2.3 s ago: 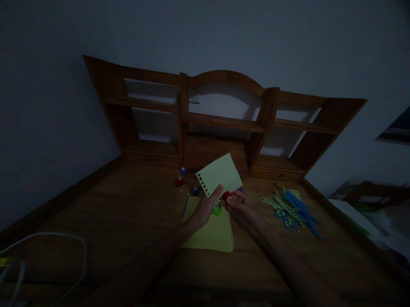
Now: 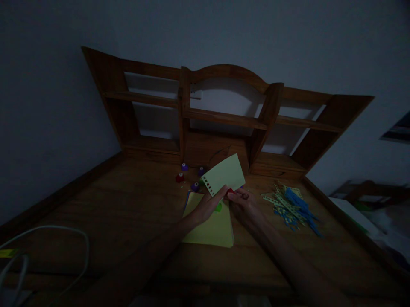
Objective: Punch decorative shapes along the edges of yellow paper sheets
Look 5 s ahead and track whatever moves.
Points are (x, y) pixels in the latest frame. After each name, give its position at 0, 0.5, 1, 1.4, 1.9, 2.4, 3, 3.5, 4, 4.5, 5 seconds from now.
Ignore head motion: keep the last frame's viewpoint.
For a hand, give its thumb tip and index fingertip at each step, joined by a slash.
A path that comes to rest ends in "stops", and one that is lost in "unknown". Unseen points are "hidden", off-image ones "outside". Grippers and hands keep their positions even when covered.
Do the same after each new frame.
yellow paper sheet with punched edges: (224, 176) (220, 173) (220, 173) (220, 172) (202, 165) (206, 167) (210, 170) (217, 175) (215, 176) (217, 174) (221, 176)
red craft punch: (230, 194) (226, 193) (228, 192) (228, 192) (228, 190) (236, 188) (245, 195) stops
left hand: (227, 186)/(228, 180) (222, 182)/(222, 178) (221, 181)/(220, 173) (220, 181)/(219, 173) (209, 172)/(218, 174) unknown
right hand: (229, 196)/(230, 193) (226, 201)/(228, 192) (229, 196)/(229, 191) (229, 198)/(229, 191) (231, 194)/(230, 188) (240, 186)/(233, 183) (242, 188)/(237, 189) (232, 193)/(231, 192) (234, 191)/(231, 187) (234, 193)/(232, 183) (233, 193)/(234, 194)

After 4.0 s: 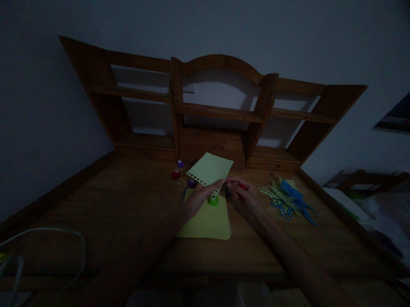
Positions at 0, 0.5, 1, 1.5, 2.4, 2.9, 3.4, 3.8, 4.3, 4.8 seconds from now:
yellow paper sheet with punched edges: (211, 171) (212, 169) (217, 171) (220, 172) (204, 166) (205, 163) (207, 161) (210, 162) (216, 164) (222, 170)
red craft punch: (243, 186) (243, 187) (242, 187) (241, 189) (248, 184) (236, 181) (231, 180) (229, 180) stops
left hand: (222, 181)/(220, 171) (223, 184)/(224, 184) (224, 186)/(225, 191) (224, 189)/(226, 186) (211, 172)/(219, 179) (210, 172)/(212, 173) (215, 176)/(215, 177) (217, 177)/(215, 178) (220, 181)/(220, 176) (221, 185)/(224, 180)
right hand: (230, 185)/(227, 181) (229, 187)/(228, 178) (229, 187)/(230, 188) (229, 188)/(229, 189) (239, 179)/(238, 183) (241, 176)/(233, 174) (234, 180)/(231, 177) (230, 183)/(230, 178) (229, 184)/(227, 181) (229, 185)/(229, 188)

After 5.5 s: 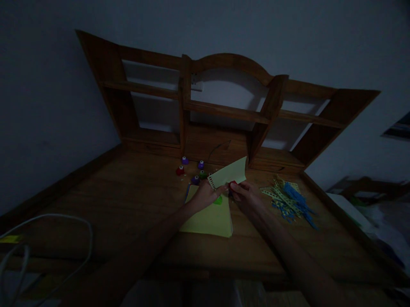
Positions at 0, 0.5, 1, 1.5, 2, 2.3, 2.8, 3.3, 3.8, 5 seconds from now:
yellow paper sheet with punched edges: (229, 174) (225, 171) (222, 165) (217, 162) (210, 160) (211, 161) (210, 162) (194, 153) (176, 155) (226, 169)
red craft punch: (233, 184) (233, 185) (229, 185) (228, 185) (238, 181) (241, 181) (238, 194) hidden hidden (234, 195)
left hand: (227, 187)/(231, 179) (226, 181)/(228, 176) (222, 177)/(224, 176) (218, 174)/(221, 175) (213, 171)/(215, 180) (214, 171)/(216, 180) (214, 172)/(216, 179) (199, 164)/(204, 170) (190, 164)/(192, 167) (218, 172)/(220, 184)
right hand: (232, 185)/(234, 189) (233, 186)/(236, 188) (229, 188)/(229, 185) (231, 186)/(229, 183) (243, 174)/(236, 179) (242, 174)/(238, 182) (236, 187)/(240, 194) (233, 185)/(234, 187) (228, 193)/(226, 189) (237, 181)/(234, 181)

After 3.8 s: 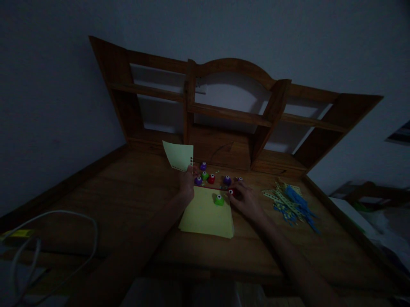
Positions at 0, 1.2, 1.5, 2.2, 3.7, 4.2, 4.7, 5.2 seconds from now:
yellow paper sheet with punched edges: (179, 156) (229, 170) (229, 168) (206, 154) (219, 154) (218, 154) (199, 149) (213, 156)
purple craft punch: (187, 161) (187, 161) (187, 161) (187, 161) (187, 161) (202, 153) (219, 143) (236, 173)
left hand: (193, 165)/(195, 168) (220, 174)/(222, 185) (211, 165)/(217, 179) (207, 169)/(207, 170) (215, 169)/(220, 171) (216, 168)/(220, 172) (203, 162)/(204, 164) (213, 168)/(216, 177)
right hand: (230, 194)/(228, 190) (239, 183)/(236, 183) (237, 184)/(237, 188) unknown

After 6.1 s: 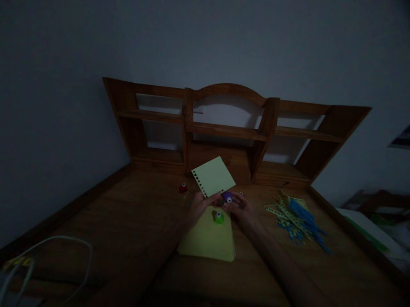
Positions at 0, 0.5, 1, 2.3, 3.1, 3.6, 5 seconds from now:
yellow paper sheet with punched edges: (213, 177) (214, 177) (216, 177) (220, 183) (220, 185) (222, 187) (214, 176)
left hand: (219, 194)/(220, 196) (218, 192)/(216, 198) (220, 193)/(218, 194) (220, 200)/(218, 202) (222, 201)/(219, 205) (224, 202)/(225, 200) (218, 192)/(216, 196)
right hand: (226, 207)/(229, 194) (227, 205)/(229, 194) (228, 204)/(231, 195) (230, 201)/(230, 200) (229, 202)/(229, 204) (230, 202)/(233, 207) (228, 203)/(228, 197)

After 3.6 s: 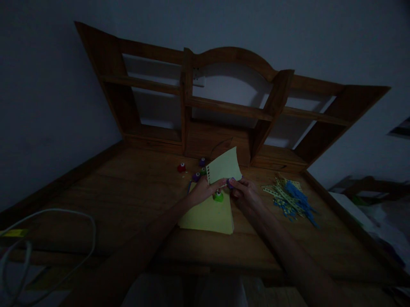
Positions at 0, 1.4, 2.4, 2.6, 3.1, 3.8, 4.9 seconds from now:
yellow paper sheet with punched edges: (224, 167) (215, 156) (217, 158) (220, 161) (222, 163) (214, 157) (215, 157)
left hand: (225, 181)/(226, 180) (219, 172)/(217, 176) (219, 174)/(218, 176) (221, 176)/(220, 173) (222, 179)/(222, 173) (218, 172)/(217, 177) (220, 173)/(217, 176)
right hand: (231, 181)/(234, 186) (229, 182)/(228, 176) (229, 182)/(229, 178) (230, 181)/(230, 179) (232, 180)/(232, 184) (228, 182)/(228, 179) (230, 181)/(229, 176)

